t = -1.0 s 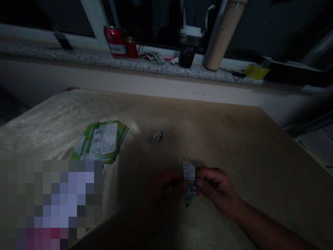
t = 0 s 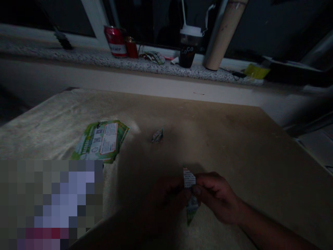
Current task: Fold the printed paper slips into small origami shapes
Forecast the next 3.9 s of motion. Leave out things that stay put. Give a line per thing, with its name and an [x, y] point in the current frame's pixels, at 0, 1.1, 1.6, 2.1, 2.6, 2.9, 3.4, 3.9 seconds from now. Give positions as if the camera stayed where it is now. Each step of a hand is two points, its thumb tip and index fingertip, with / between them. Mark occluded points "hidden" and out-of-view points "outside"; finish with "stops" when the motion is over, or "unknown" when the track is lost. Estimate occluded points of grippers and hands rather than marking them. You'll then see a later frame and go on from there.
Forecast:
folded printed paper origami: [190, 195] [190, 209] [186, 211] [187, 208] [190, 209] [187, 207] [184, 188] [188, 185]
left hand: [193, 191]/[196, 201] [200, 202]/[196, 221] [197, 196]/[173, 210] [194, 202]/[176, 212] [199, 197]/[187, 217] [193, 192]/[193, 213] [187, 180]/[185, 200] [180, 176]/[178, 189]
right hand: [192, 190]/[195, 205] [194, 192]/[199, 209] [192, 190]/[190, 196] [194, 188]/[189, 188] [192, 188]/[194, 194] [190, 191]/[191, 187] [190, 199]/[183, 198] [192, 191]/[189, 193]

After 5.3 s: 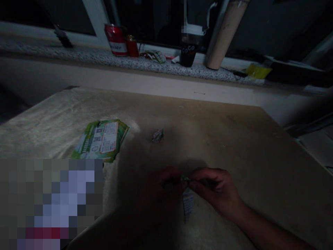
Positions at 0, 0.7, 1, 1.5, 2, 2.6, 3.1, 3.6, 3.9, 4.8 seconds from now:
folded printed paper origami: [187, 198] [186, 201] [184, 181] [185, 180] [187, 177] [184, 177] [182, 174] [191, 169] [185, 169] [185, 164]
left hand: [183, 183]/[182, 186] [181, 178]/[184, 184] [178, 172]/[177, 177] [181, 184]/[185, 173] [184, 179]/[185, 187] [182, 179]/[184, 177] [179, 177]/[181, 180] [188, 183]/[189, 176] [183, 172]/[186, 172] [171, 158]/[171, 154]
right hand: [189, 184]/[190, 186] [186, 189]/[190, 191] [184, 195]/[186, 196] [190, 185]/[182, 192] [192, 188]/[186, 195] [187, 178]/[176, 172] [185, 176]/[178, 179] [187, 176]/[188, 191] [189, 179]/[189, 171] [185, 164]/[181, 159]

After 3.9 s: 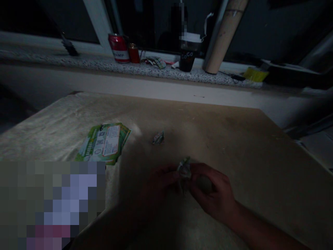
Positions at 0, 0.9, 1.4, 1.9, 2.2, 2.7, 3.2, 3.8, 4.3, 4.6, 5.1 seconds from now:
folded printed paper origami: [184, 171] [184, 166] [166, 140] stops
green and white printed paper slip: [101, 142] [101, 142] [101, 142] [101, 142] [101, 142] [101, 142] [101, 142] [104, 140] [109, 134] [158, 157] [176, 162]
left hand: [182, 174]/[185, 175] [171, 161]/[171, 156] [163, 156]/[163, 143] [161, 159]/[164, 146] [152, 159]/[156, 151] [155, 163]/[160, 159] [118, 166]/[127, 159] [116, 156]/[117, 160] [112, 145]/[113, 154] [155, 149]/[152, 157] [179, 151]/[178, 156]
right hand: [188, 181]/[188, 173] [185, 167]/[181, 161] [166, 141]/[166, 136] [177, 140]/[175, 136] [178, 142]/[175, 138] [179, 143]/[176, 140] [179, 145]/[176, 143] [178, 143]/[175, 141] [178, 142]/[175, 139] [175, 154]/[175, 140] [184, 160]/[179, 152]

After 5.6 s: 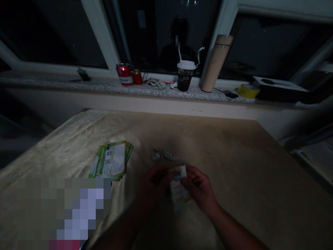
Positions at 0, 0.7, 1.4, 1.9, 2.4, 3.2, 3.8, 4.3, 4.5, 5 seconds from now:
green and white printed paper slip: [180, 187] [182, 183] [182, 185] [182, 185] [183, 187] [195, 193] [187, 185] [186, 193] stops
left hand: [172, 174]/[169, 170] [179, 179]/[179, 180] [173, 176]/[173, 176] [174, 176]/[173, 175] [173, 177]/[173, 176] [184, 188]/[186, 186] [182, 178]/[185, 178] [181, 183]/[182, 185] [180, 182]/[182, 182] [180, 183]/[181, 182]

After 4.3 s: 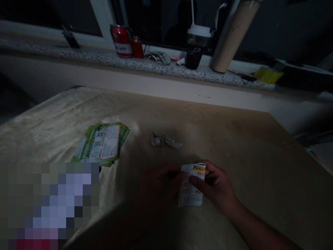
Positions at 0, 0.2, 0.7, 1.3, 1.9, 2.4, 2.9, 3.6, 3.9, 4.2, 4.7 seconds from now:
green and white printed paper slip: [192, 185] [192, 186] [192, 186] [196, 178] [197, 173] [193, 169] stops
left hand: [184, 173]/[185, 175] [183, 172]/[184, 172] [183, 173]/[184, 172] [188, 179]/[188, 176] [185, 176]/[185, 177] [177, 163]/[175, 162] stops
right hand: [190, 179]/[191, 172] [189, 180]/[192, 172] [189, 180]/[192, 172] [195, 173]/[199, 169] [208, 162]/[207, 164] [206, 163]/[206, 166] stops

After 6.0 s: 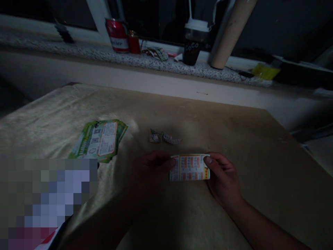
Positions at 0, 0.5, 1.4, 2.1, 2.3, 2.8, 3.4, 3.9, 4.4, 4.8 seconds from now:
green and white printed paper slip: [189, 167] [189, 168] [190, 168] [189, 176] [188, 178] [194, 172] [185, 163] [184, 166] [178, 173] [178, 173]
right hand: [206, 158]/[206, 158] [207, 158]/[206, 158] [207, 158]/[206, 157] [201, 165]/[200, 166] [196, 172]/[196, 173] [191, 181]/[192, 170] [192, 170]/[194, 172] [195, 166]/[194, 169] [190, 166]/[189, 168] [185, 172]/[184, 173]

